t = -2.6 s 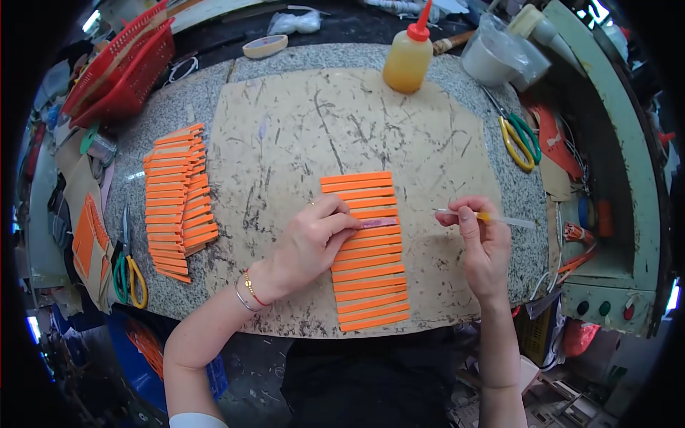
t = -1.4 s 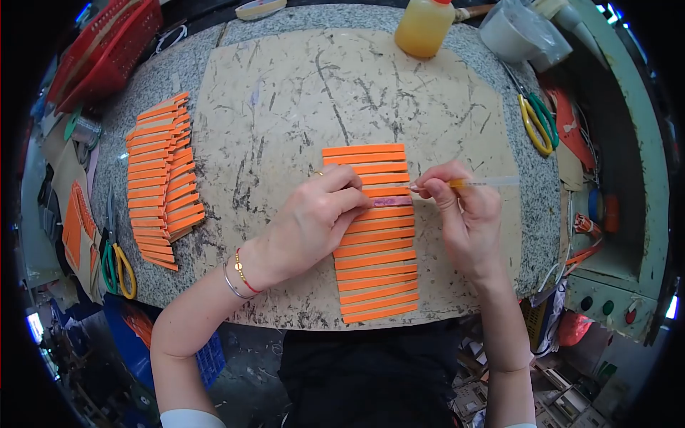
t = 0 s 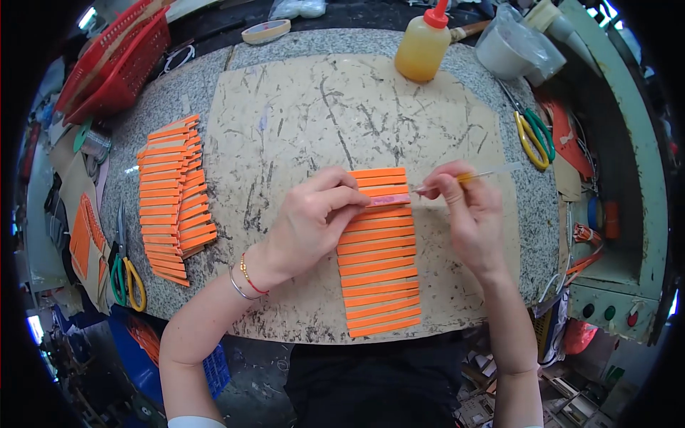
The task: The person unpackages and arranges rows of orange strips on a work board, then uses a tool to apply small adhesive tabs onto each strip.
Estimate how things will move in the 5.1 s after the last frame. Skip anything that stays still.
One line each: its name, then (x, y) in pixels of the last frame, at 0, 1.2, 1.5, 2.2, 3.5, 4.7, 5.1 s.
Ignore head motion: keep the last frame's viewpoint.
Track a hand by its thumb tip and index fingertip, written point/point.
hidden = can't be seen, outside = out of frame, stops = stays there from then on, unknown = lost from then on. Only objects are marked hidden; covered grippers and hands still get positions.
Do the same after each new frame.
small pink template strip: (386, 200) (381, 190) (375, 194) (376, 181) (366, 169) (157, 207) (153, 212)
clear pen tool with yellow grip: (463, 179) (430, 179) (403, 182) (415, 170) (386, 156) (499, 144) (206, 269)
sheet of orange strips: (378, 255) (378, 255) (378, 255) (378, 255) (378, 255) (473, 204) (474, 198)
left hand: (358, 212)/(367, 204) (357, 197)/(367, 190) (359, 198)/(369, 191) (357, 187)/(366, 181) (356, 178)/(364, 173) (149, 220)/(146, 222) (148, 227)/(142, 227)
right hand: (435, 177)/(430, 181) (404, 182)/(404, 181) (384, 183)/(384, 183) (393, 173)/(398, 174) (370, 151)/(374, 156) (484, 153)/(490, 110) (203, 308)/(199, 259)

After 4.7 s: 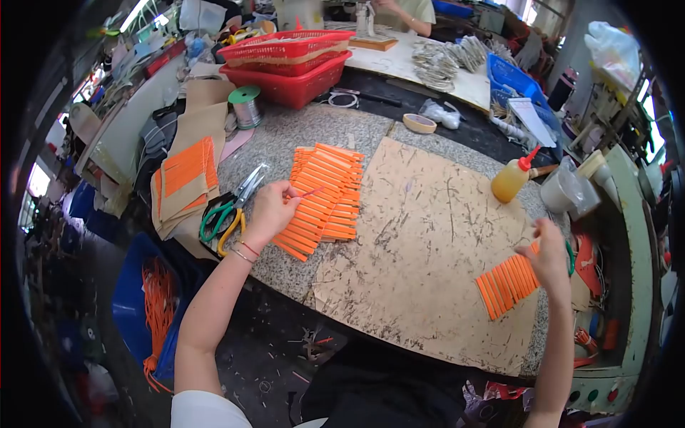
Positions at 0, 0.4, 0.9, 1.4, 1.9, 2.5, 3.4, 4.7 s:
small pink template strip: (309, 194) (316, 195) (405, 158) (417, 262) (409, 255) (427, 282) (403, 289) (421, 333)
clear pen tool with yellow grip: (536, 245) (351, 249) (415, 280) (465, 303) (442, 290) (458, 223) (483, 235) hidden
sheet of orange strips: (311, 203) (311, 203) (393, 205) (437, 288) (437, 283) (444, 276) (426, 262) (462, 274)
sheet of orange strips: hidden hidden (382, 243) (438, 300) (436, 300) (421, 290) (400, 274) (400, 274)
left hand: (297, 197)/(292, 197) (304, 201)/(298, 198) (392, 174)/(387, 177) (403, 273)/(403, 273) (400, 267)/(402, 267) (418, 295)/(417, 297) (389, 298)/(387, 297) (407, 340)/(408, 333)
right hand: (527, 249)/(537, 225) (332, 273)/(345, 242) (433, 217)/(419, 211) (455, 316)/(468, 295) (430, 317)/(442, 286) (449, 250)/(449, 225) (464, 241)/(471, 223) (426, 330)/(425, 329)

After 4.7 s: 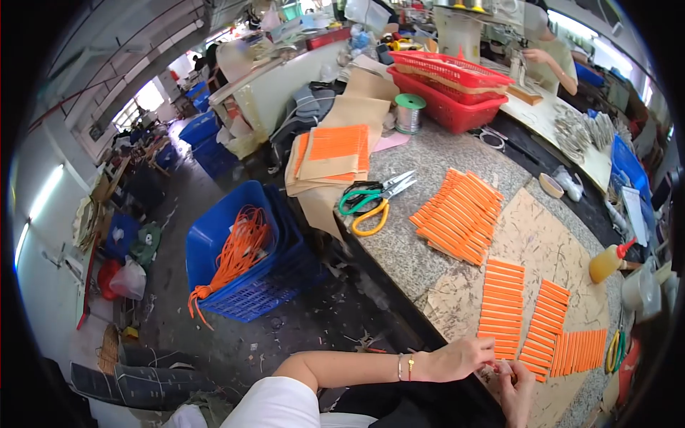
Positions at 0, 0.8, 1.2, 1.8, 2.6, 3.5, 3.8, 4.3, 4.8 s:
small pink template strip: (498, 365) (495, 360) (497, 362) (494, 360) (490, 357) (491, 355) (489, 354) (499, 349) (493, 348)
clear pen tool with yellow grip: hidden hidden hidden hidden (529, 378) (515, 367) (512, 364) (530, 360) (515, 355)
left hand: (484, 368)/(488, 362) (477, 360)/(480, 357) (479, 363)/(492, 355) (482, 362)/(502, 359) (473, 354)/(482, 352) (475, 356)/(487, 352) (473, 356)/(487, 351) (481, 349)/(491, 346) (478, 351)/(491, 345)
right hand: (503, 364)/(500, 365) (496, 367)/(505, 354) (497, 366)/(503, 357) (514, 360)/(510, 371) (521, 365)/(511, 365) (499, 361)/(505, 357) (495, 359)/(499, 355) (515, 353)/(518, 351) (502, 350)/(504, 347)

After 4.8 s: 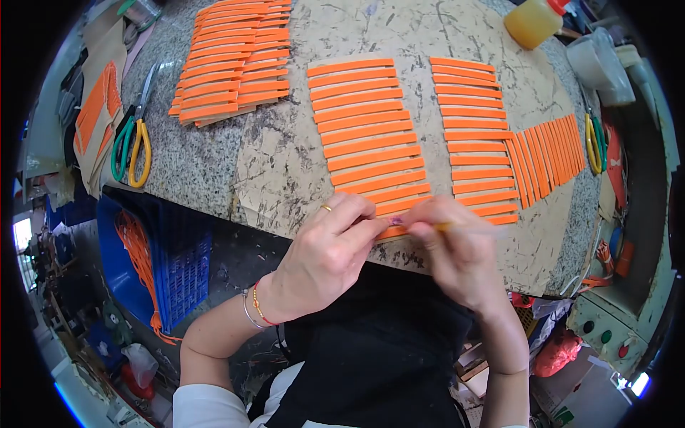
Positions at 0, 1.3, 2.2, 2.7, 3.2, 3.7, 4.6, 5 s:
small pink template strip: (396, 221) (401, 192) (395, 179) (398, 165) (394, 166) (395, 151) (381, 155) (392, 137)
clear pen tool with yellow grip: (444, 227) (462, 196) (445, 181) (512, 165) (444, 167) (501, 136) (415, 154) (489, 121)
left hand: (373, 237)/(387, 221) (370, 209)/(381, 195) (368, 196)/(377, 182) (363, 186)/(373, 175) (365, 181)/(375, 170) (359, 167)/(365, 157) (360, 170)/(371, 156) (354, 151)/(367, 140)
right hand: (412, 225)/(414, 219) (422, 192)/(425, 186) (410, 179)/(414, 176) (467, 155)/(460, 159) (408, 166)/(415, 164) (464, 131)/(458, 138) (385, 155)/(393, 152) (448, 114)/(449, 117)

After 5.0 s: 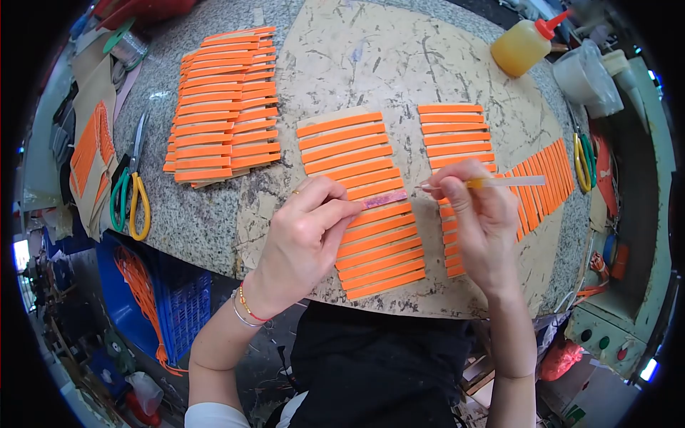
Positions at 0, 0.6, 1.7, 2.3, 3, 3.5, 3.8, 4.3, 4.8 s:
small pink template strip: (383, 199) (379, 194) (371, 176) (366, 179) (366, 167) (360, 170) (365, 169) (360, 156) (364, 149)
clear pen tool with yellow grip: (476, 183) (453, 175) (471, 145) (406, 170) (462, 138) (402, 155) (408, 140) (405, 141) (433, 112)
left hand: (348, 215)/(359, 205) (345, 208)/(355, 198) (340, 195)/(347, 185) (344, 192)/(351, 182) (336, 183)/(343, 174) (337, 182)/(343, 171) (335, 179)/(343, 170) (337, 165)/(344, 156) (332, 163)/(338, 155)
right hand: (437, 180)/(438, 180) (409, 179)/(412, 185) (427, 148)/(423, 150) (378, 176)/(385, 175) (420, 137)/(415, 141) (375, 164)/(381, 163) (379, 146)/(381, 149) (382, 144)/(386, 143) (401, 114)/(397, 116)

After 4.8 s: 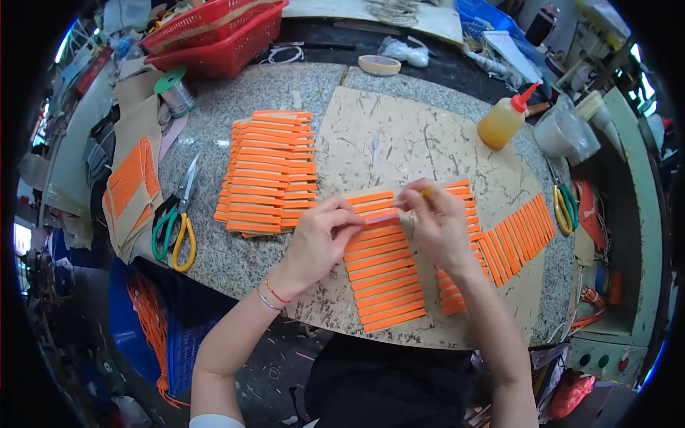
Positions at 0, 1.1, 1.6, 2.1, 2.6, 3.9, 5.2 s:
small pink template strip: (380, 218) (378, 207) (373, 208) (377, 197) (371, 199) (380, 205) hidden
clear pen tool with yellow grip: (427, 192) (429, 177) (396, 196) (434, 164) (394, 180) (466, 263) (530, 207)
sheet of orange strips: (467, 235) (467, 235) (467, 235) (467, 235) (467, 235) (467, 235) (453, 257)
sheet of orange strips: (380, 261) (380, 261) (380, 261) (380, 261) (380, 261) (390, 278) (578, 269)
left hand: (357, 228)/(362, 223) (356, 214)/(362, 209) (357, 211)/(364, 208) (353, 204)/(359, 199) (354, 202)/(359, 200) (357, 216)/(353, 214) (437, 297)/(449, 284)
right hand: (406, 194)/(403, 196) (410, 180)/(404, 182) (381, 199)/(384, 199) (417, 164)/(412, 165) (381, 186)/(384, 187) (437, 272)/(456, 234) (518, 214)/(526, 156)

